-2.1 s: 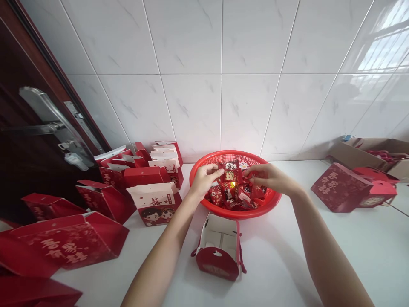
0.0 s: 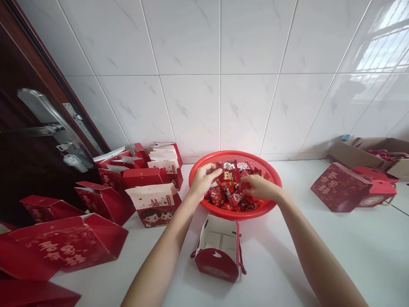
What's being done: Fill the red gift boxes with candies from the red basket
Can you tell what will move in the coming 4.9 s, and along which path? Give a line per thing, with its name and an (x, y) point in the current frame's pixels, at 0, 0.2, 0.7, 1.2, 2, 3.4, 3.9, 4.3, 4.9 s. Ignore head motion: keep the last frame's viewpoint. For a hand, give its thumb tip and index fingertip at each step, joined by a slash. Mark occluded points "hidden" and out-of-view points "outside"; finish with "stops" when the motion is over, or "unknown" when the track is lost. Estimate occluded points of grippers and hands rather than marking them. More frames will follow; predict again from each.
right hand: (246, 190)/(243, 193) (240, 203)/(234, 207) (241, 209)/(234, 216) (249, 210)/(245, 210) (253, 190)/(246, 190) (243, 197)/(238, 201) (251, 196)/(240, 190) (254, 195)/(244, 196) (257, 183)/(248, 180)

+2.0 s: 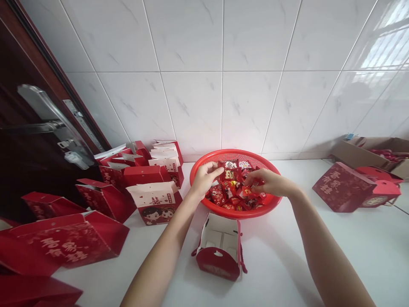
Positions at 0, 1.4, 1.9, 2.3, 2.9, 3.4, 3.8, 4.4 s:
right hand: (254, 189)/(247, 189) (244, 196)/(238, 200) (252, 195)/(241, 189) (255, 194)/(245, 195) (258, 182)/(249, 179) (254, 194)/(240, 197) (252, 195)/(235, 195) (257, 176)/(250, 178)

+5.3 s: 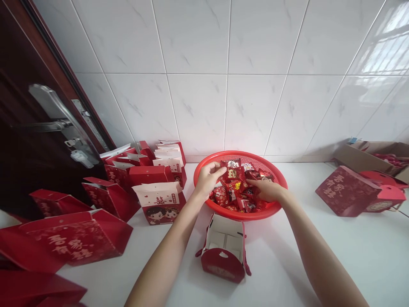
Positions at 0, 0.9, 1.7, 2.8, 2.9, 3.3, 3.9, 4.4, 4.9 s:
bunch of dark red wrapped candies: (231, 171) (231, 172) (230, 171) (231, 172) (231, 171) (230, 171) (229, 172) (230, 171) (219, 219)
orange-red wrapped candy: hidden hidden (248, 186) (249, 183) (248, 178) (248, 172) (236, 175) (237, 171) (256, 216)
left hand: (230, 168)/(225, 171) (230, 168)/(224, 171) (230, 168)/(223, 170) (231, 167)/(223, 172) (230, 168)/(223, 172) (230, 167)/(223, 169) (235, 172)/(228, 174) (235, 168)/(231, 171) (222, 201)/(224, 207)
right hand: (260, 196)/(246, 178) (267, 209)/(254, 202) (249, 188)/(252, 194) (247, 189)/(256, 192) (247, 184)/(255, 189) (249, 176)/(255, 185) (237, 177)/(245, 185) (237, 171)/(249, 179) (261, 221)/(272, 224)

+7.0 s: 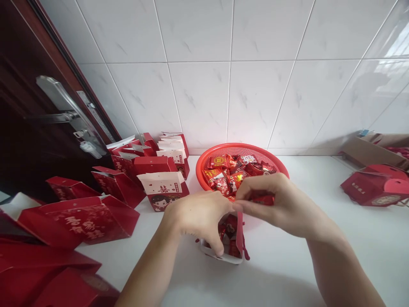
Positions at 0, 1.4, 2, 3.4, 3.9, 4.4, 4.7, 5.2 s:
red gift box with cord handles: (225, 239) (222, 236) (221, 239) (220, 246) (221, 247) (235, 253) (238, 255) (251, 263)
left hand: (221, 254)/(222, 231) (212, 237)/(227, 208) (220, 228)/(239, 227) (220, 235)/(223, 226) (222, 238)/(226, 227) (237, 236)/(232, 232) (235, 242)/(228, 229) (243, 266)/(256, 235)
right hand: (234, 208)/(242, 216) (244, 225)/(230, 230) (248, 242)/(239, 234) (240, 239)/(245, 231) (241, 232)/(249, 239) (262, 223)/(266, 228) (265, 235)/(262, 225) (274, 242)/(264, 227)

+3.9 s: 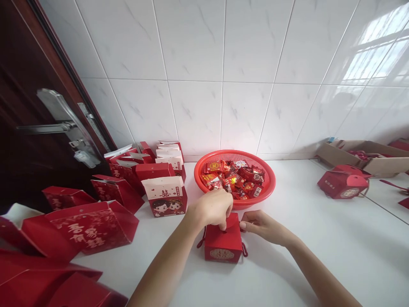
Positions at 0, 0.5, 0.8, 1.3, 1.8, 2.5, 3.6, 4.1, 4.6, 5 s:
red gift box with cord handles: (223, 239) (236, 240) (238, 241) (248, 245) (249, 236) (245, 231) hidden (324, 184) stops
red and cream gift box with cartoon couple: (166, 197) (166, 197) (166, 197) (166, 197) (166, 197) (166, 197) (166, 197) (166, 197) (166, 198) (175, 204)
left hand: (222, 232)/(226, 223) (236, 229)/(231, 226) (235, 233)/(227, 223) (242, 252)/(252, 227) (241, 218)/(255, 202) (249, 199)/(244, 204) (236, 196)/(234, 194) (213, 165)/(214, 165) unknown
right hand: (238, 225)/(245, 232) (255, 215)/(259, 220) (259, 224)/(256, 218) (266, 228)/(258, 219) (276, 217)/(264, 199) (258, 237)/(255, 229) unknown

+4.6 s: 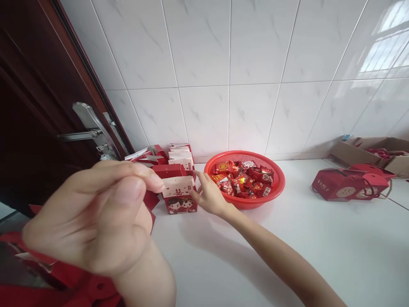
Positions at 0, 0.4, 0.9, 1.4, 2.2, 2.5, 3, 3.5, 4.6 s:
red and cream gift box with cartoon couple: (180, 195) (187, 202) (219, 220) (230, 232) stops
small red and white wrapped candy: hidden hidden hidden hidden hidden hidden (230, 181) (229, 180) (235, 169)
right hand: (191, 193)/(190, 174) (196, 193)/(196, 196) (210, 231)/(213, 236) (246, 174)/(256, 186) (246, 198)/(239, 197) (250, 198)/(239, 190) (250, 198)/(240, 199) (240, 182)/(243, 180) (245, 165)/(245, 165)

